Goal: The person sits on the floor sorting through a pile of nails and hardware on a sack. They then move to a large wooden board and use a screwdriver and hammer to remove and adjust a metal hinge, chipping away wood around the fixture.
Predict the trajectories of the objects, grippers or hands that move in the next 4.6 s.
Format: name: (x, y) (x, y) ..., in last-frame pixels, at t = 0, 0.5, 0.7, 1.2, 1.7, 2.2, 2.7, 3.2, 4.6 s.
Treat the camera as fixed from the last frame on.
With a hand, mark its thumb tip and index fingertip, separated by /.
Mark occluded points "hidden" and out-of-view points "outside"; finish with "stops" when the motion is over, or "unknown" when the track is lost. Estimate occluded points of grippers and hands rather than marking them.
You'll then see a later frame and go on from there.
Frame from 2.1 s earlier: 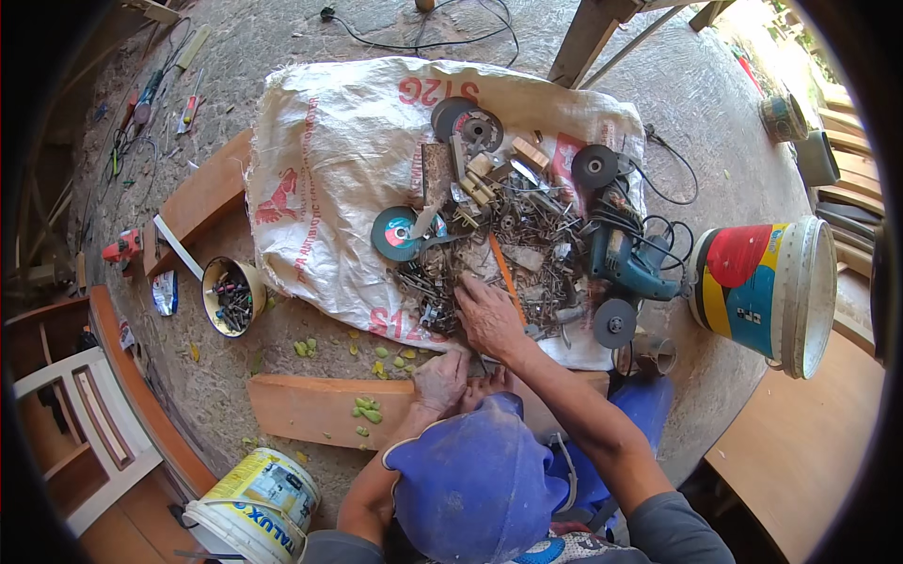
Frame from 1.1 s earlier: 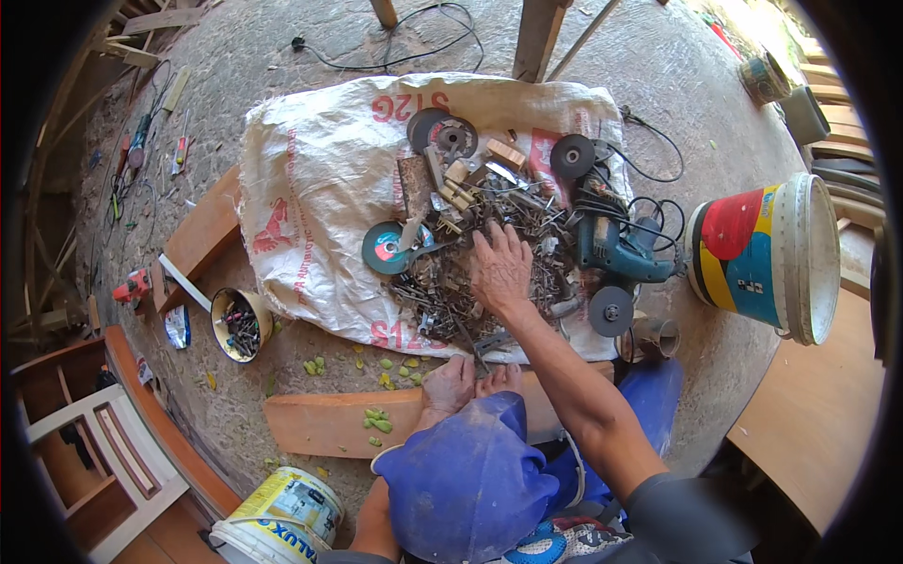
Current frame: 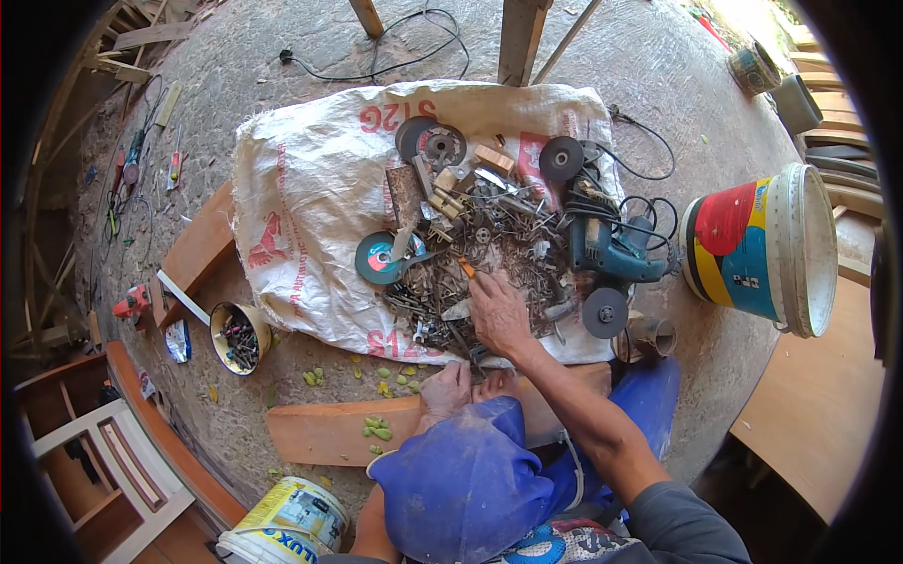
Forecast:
right hand: (474, 305)/(473, 281) (495, 257)/(493, 252) (494, 251)/(498, 251) (499, 280)/(493, 263) (502, 275)/(498, 274) (480, 266)/(477, 243) (476, 308)/(472, 279) (476, 304)/(491, 276) (499, 310)/(523, 280)

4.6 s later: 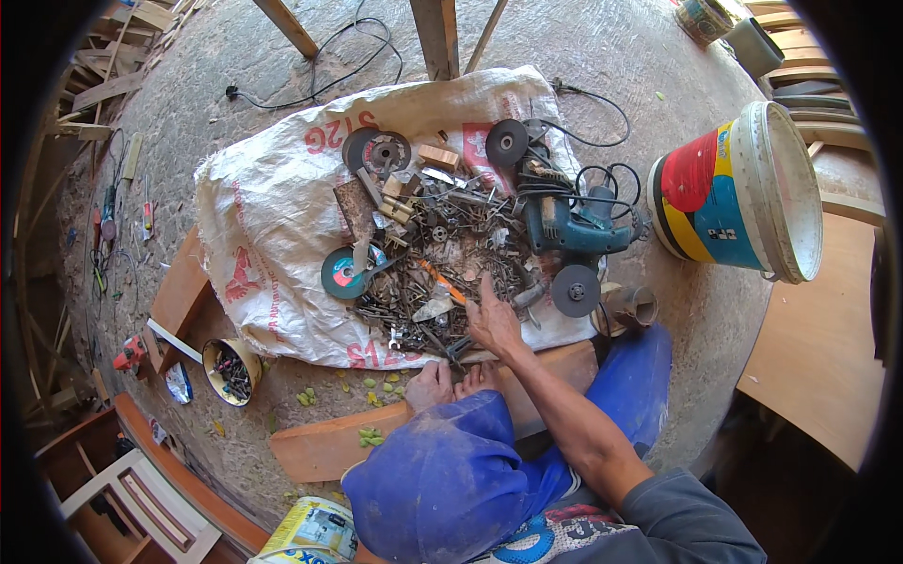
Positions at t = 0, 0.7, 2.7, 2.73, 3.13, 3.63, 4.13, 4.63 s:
left hand: (445, 362)/(442, 372) (445, 361)/(441, 373) (471, 303)/(471, 289) (469, 303)/(469, 290) (475, 305)/(482, 288) (456, 332)/(467, 313) (451, 315)/(458, 290) (446, 318)/(452, 299)
right hand: (471, 304)/(491, 270) (481, 287)/(485, 285) (508, 293)/(508, 279) (508, 294)/(508, 280) (514, 308)/(516, 294) (505, 305)/(501, 292) (504, 320)/(507, 317) (497, 303)/(495, 292)

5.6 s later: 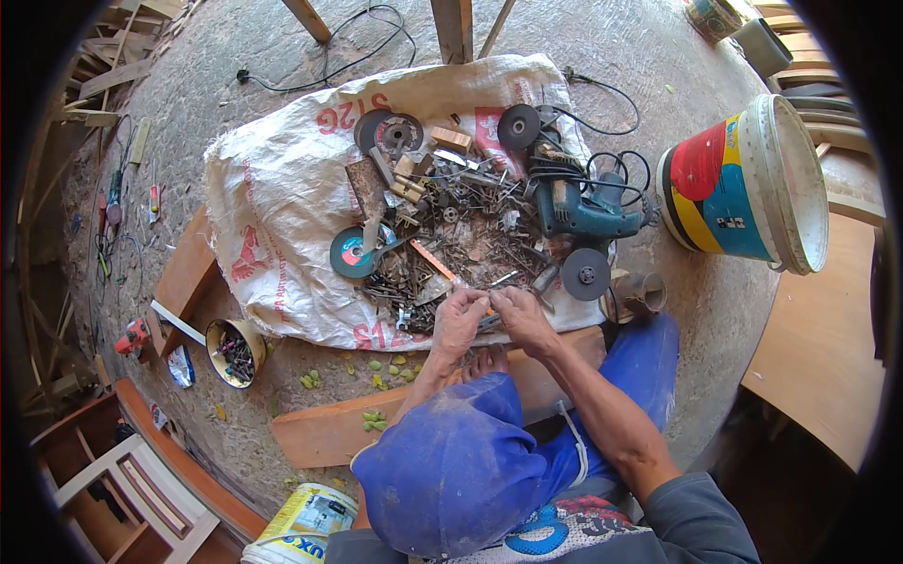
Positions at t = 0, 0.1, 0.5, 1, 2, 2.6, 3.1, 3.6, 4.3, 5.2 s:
small screws: (488, 293) (484, 297) (478, 296) (489, 254) hidden hidden hidden hidden hidden hidden
left hand: (483, 298)/(488, 296) (478, 300)/(482, 299) (467, 294)/(474, 304) (480, 245)/(512, 251) unknown
right hand: (493, 292)/(493, 304) (491, 295)/(487, 309) (485, 294)/(482, 311) (492, 263)/(501, 264) unknown

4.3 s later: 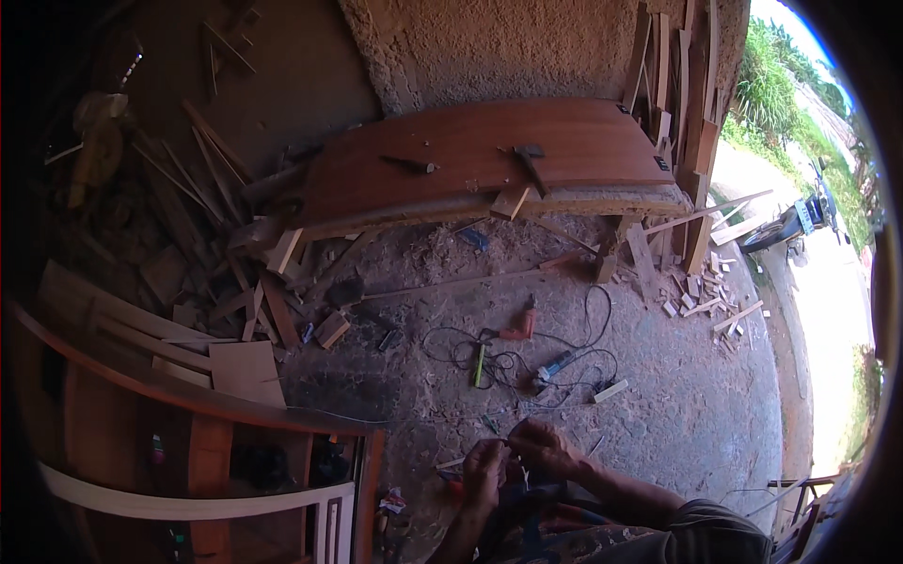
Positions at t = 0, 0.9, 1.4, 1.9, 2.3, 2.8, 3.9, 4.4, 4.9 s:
small screws: (505, 443) (453, 214) hidden hidden hidden hidden hidden hidden hidden
left hand: (498, 444)/(505, 443) (452, 217)/(453, 222) (475, 191)/(470, 192) (481, 199)/(474, 198) (482, 199)/(476, 199) (480, 199)/(475, 200) (477, 200)/(473, 202) (480, 198)/(475, 199) (478, 195)/(472, 194)
right hand: (515, 443)/(512, 442) (456, 209)/(454, 219) (484, 185)/(486, 194) (484, 193)/(487, 198) (485, 194)/(488, 199) (483, 192)/(488, 198) (482, 202)/(487, 207) (485, 200)/(488, 202) (485, 233)/(486, 239)

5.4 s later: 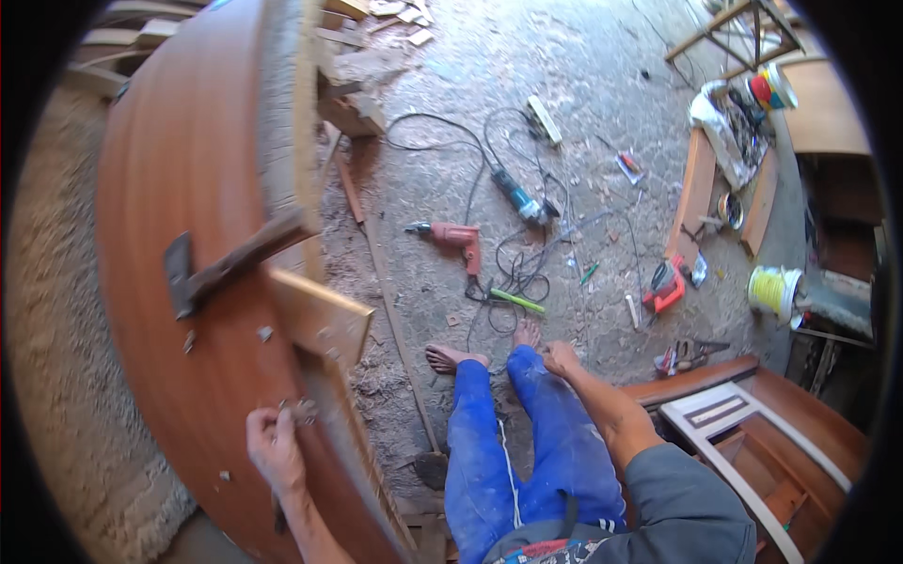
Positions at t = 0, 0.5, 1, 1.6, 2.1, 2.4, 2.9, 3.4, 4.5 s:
red-handled screwdriver: (624, 158) (624, 158) (624, 158) (624, 158) (624, 158) (624, 158) (624, 158) (629, 166) (318, 477)
small screws: hidden hidden hidden hidden (565, 335) (612, 255) hidden hidden hidden
small metal hinge: (302, 412) (287, 427) (300, 396) hidden hidden hidden hidden hidden (309, 387)
left hand: (282, 415)/(279, 422) (273, 423)/(271, 428) (284, 402)/(279, 409) (275, 401)/(281, 405) (527, 299)/(569, 311) (575, 230)/(616, 228) (601, 303)/(618, 316) (635, 300)/(639, 311) (314, 395)/(296, 391)
right hand: (540, 355)/(543, 354) (547, 359)/(549, 360) (560, 394)/(559, 394) (586, 381)/(583, 378) (639, 387)/(636, 387) (648, 339)/(645, 342) (634, 183)/(631, 180) (637, 194)/(631, 189) (440, 455)/(374, 432)

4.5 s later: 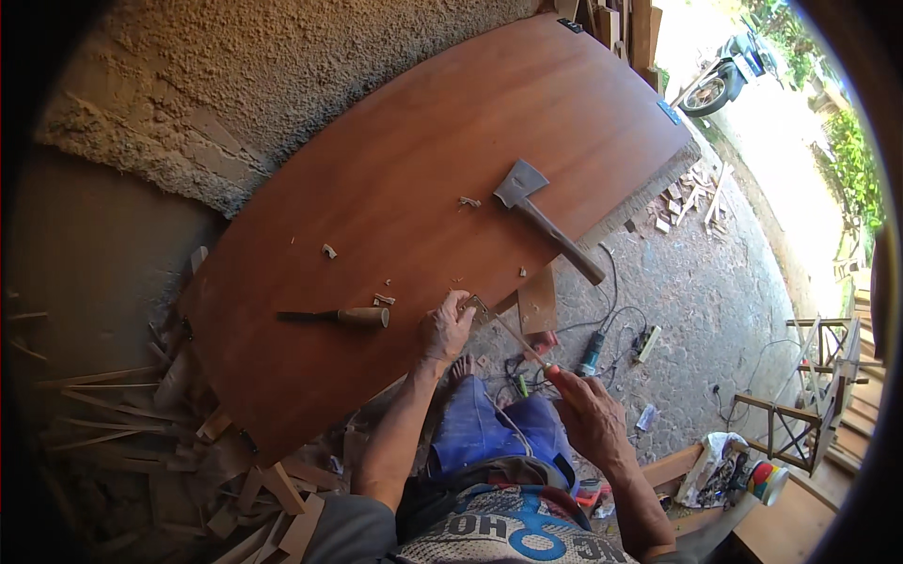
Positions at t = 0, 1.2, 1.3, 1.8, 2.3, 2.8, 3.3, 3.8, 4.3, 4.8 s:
red-handled screwdriver: (539, 361) (487, 324) (486, 323) (489, 320) (490, 317) (493, 307) (486, 303) (485, 303) (480, 302) (488, 307)
small metal hinge: (473, 305) (485, 310) stops
left hand: (473, 311)/(464, 296) (488, 306)/(479, 300) (489, 306)/(479, 300) (490, 306)/(479, 300) (486, 303)/(482, 302) (486, 304)/(483, 304) (495, 316)/(497, 318) stops
right hand: (563, 405)/(563, 372) (519, 371)/(508, 334) (519, 369)/(507, 333) (518, 366)/(509, 332) (521, 360)/(508, 328) (530, 341)/(511, 313) (518, 334)/(503, 310) (516, 337)/(501, 310) (512, 335)/(496, 310) (519, 341)/(507, 313)

